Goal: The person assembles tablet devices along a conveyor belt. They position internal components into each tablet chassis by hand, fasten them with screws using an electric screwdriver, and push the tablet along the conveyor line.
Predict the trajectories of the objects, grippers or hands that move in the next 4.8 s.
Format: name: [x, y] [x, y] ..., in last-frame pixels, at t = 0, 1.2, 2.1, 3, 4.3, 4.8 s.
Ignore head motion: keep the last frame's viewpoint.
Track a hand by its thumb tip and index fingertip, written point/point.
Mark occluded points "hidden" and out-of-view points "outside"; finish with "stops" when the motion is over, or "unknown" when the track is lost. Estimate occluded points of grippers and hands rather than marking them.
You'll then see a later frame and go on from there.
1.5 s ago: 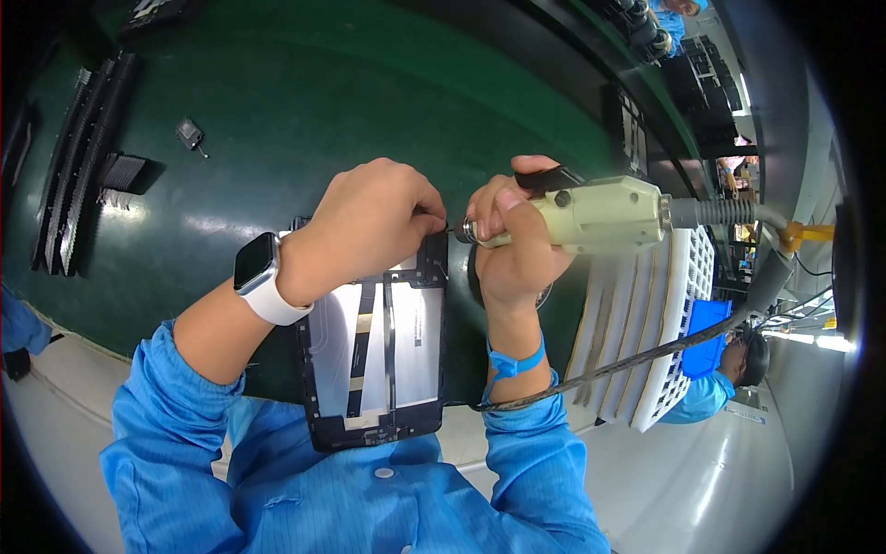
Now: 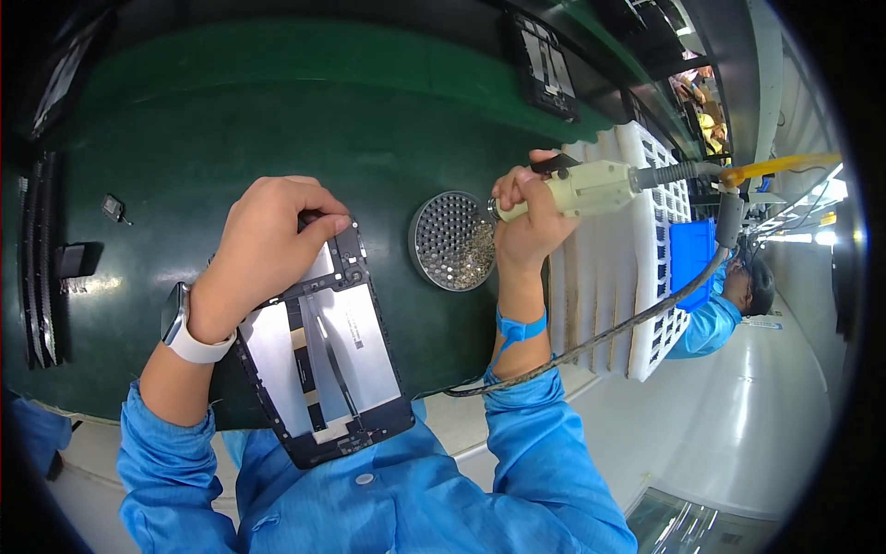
pale green electric screwdriver: [588, 188] [490, 210] [536, 190] [578, 213] [539, 213] [565, 217]
black tablet chassis with silver panel: [318, 343] [310, 353] [303, 355] [185, 112] [163, 8] [163, 8]
black tablet chassis with silver panel: [544, 65] [544, 65] [544, 65] [544, 65] [430, 41] [294, 243]
left hand: [336, 223]/[340, 219] [341, 219]/[343, 216] [315, 289]/[331, 265] [121, 169]/[130, 131] [374, 36]/[366, 24] [218, 330]/[196, 289]
right hand: [526, 173]/[536, 155] [374, 218]/[379, 175] [422, 189]/[438, 150] [515, 197]/[531, 172] [468, 204]/[510, 177] [508, 195]/[528, 171]

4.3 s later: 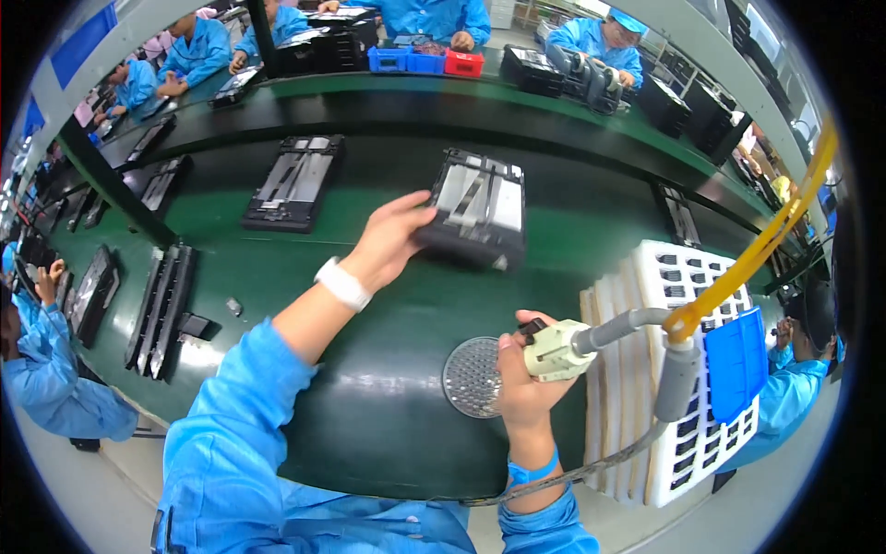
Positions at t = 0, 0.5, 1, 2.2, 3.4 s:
pale green electric screwdriver: [556, 350] [579, 351] [584, 342] [586, 353] [595, 341]
black tablet chassis with silver panel: [475, 208] [367, 363] [367, 363] [367, 363] [372, 376]
small black component with wire: [234, 306] [234, 306] hidden [365, 297] hidden
left hand: [430, 210]/[430, 196] [298, 406]/[290, 374] [253, 321]/[258, 300] [363, 300]/[370, 284] [422, 286]/[419, 281]
right hand: [494, 345]/[529, 322] [528, 337]/[545, 314] [532, 328]/[551, 306] [528, 335]/[564, 316] [530, 327]/[552, 305]

